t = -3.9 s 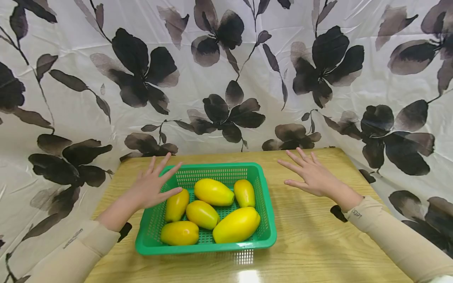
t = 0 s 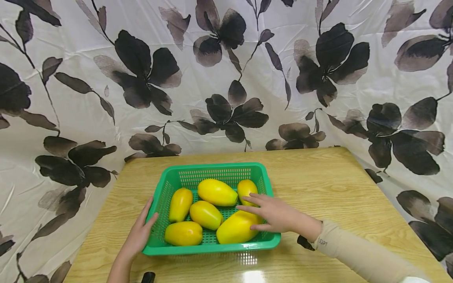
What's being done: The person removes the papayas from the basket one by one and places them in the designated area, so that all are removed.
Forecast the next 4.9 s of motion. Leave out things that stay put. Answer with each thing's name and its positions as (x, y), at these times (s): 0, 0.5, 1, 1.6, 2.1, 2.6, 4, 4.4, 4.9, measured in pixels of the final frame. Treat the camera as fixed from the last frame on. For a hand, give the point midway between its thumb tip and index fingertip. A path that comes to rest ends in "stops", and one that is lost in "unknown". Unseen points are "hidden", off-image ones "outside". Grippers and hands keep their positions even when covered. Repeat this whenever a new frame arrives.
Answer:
large yellow papaya: (240, 226) (240, 226) (240, 226) (239, 226) (238, 226) (239, 226) (239, 220) (244, 211) (253, 199)
right hand: (237, 216) (234, 221) (230, 226) (229, 228) (230, 230) (230, 230) (234, 221) (240, 213) (248, 203)

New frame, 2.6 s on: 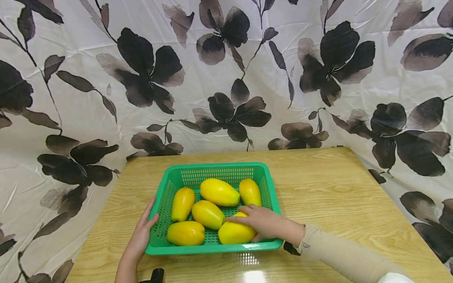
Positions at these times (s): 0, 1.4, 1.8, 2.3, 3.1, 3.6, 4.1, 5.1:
large yellow papaya: (241, 226) (242, 220) (247, 211) (256, 199) (273, 186) (284, 181) (293, 180) (294, 186)
right hand: (232, 229) (237, 222) (243, 214) (251, 203) (267, 188) (278, 183) (286, 182) unknown

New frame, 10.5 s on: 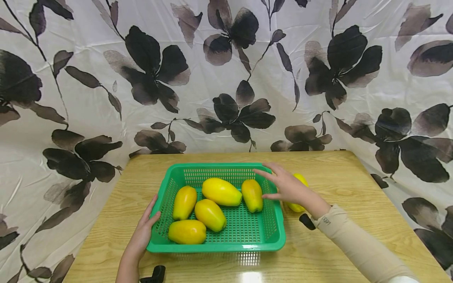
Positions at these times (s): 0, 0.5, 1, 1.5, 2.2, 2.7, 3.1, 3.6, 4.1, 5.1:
right hand: (251, 183) (246, 190) (241, 195) (238, 199) unknown

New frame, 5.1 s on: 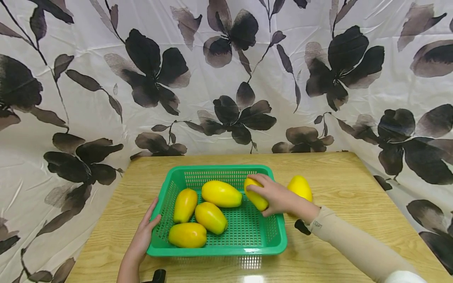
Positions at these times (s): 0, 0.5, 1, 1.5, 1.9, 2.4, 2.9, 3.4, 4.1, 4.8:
small orange-yellow papaya: (257, 193) (264, 190) (273, 187) (287, 184) (302, 180) (314, 182) (320, 186) (322, 194) (322, 199) (320, 204)
right hand: (247, 200) (253, 195) (262, 194) (276, 190) (289, 187) (300, 188) (307, 191) (309, 197) (308, 202) (307, 208)

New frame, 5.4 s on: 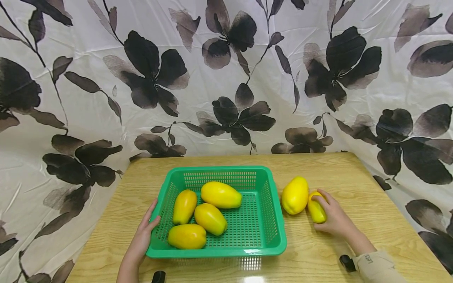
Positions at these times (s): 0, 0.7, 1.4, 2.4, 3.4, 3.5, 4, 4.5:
small orange-yellow papaya: (319, 208) (318, 207) (327, 214) stops
right hand: (305, 211) (304, 210) (300, 201) (274, 189) unknown

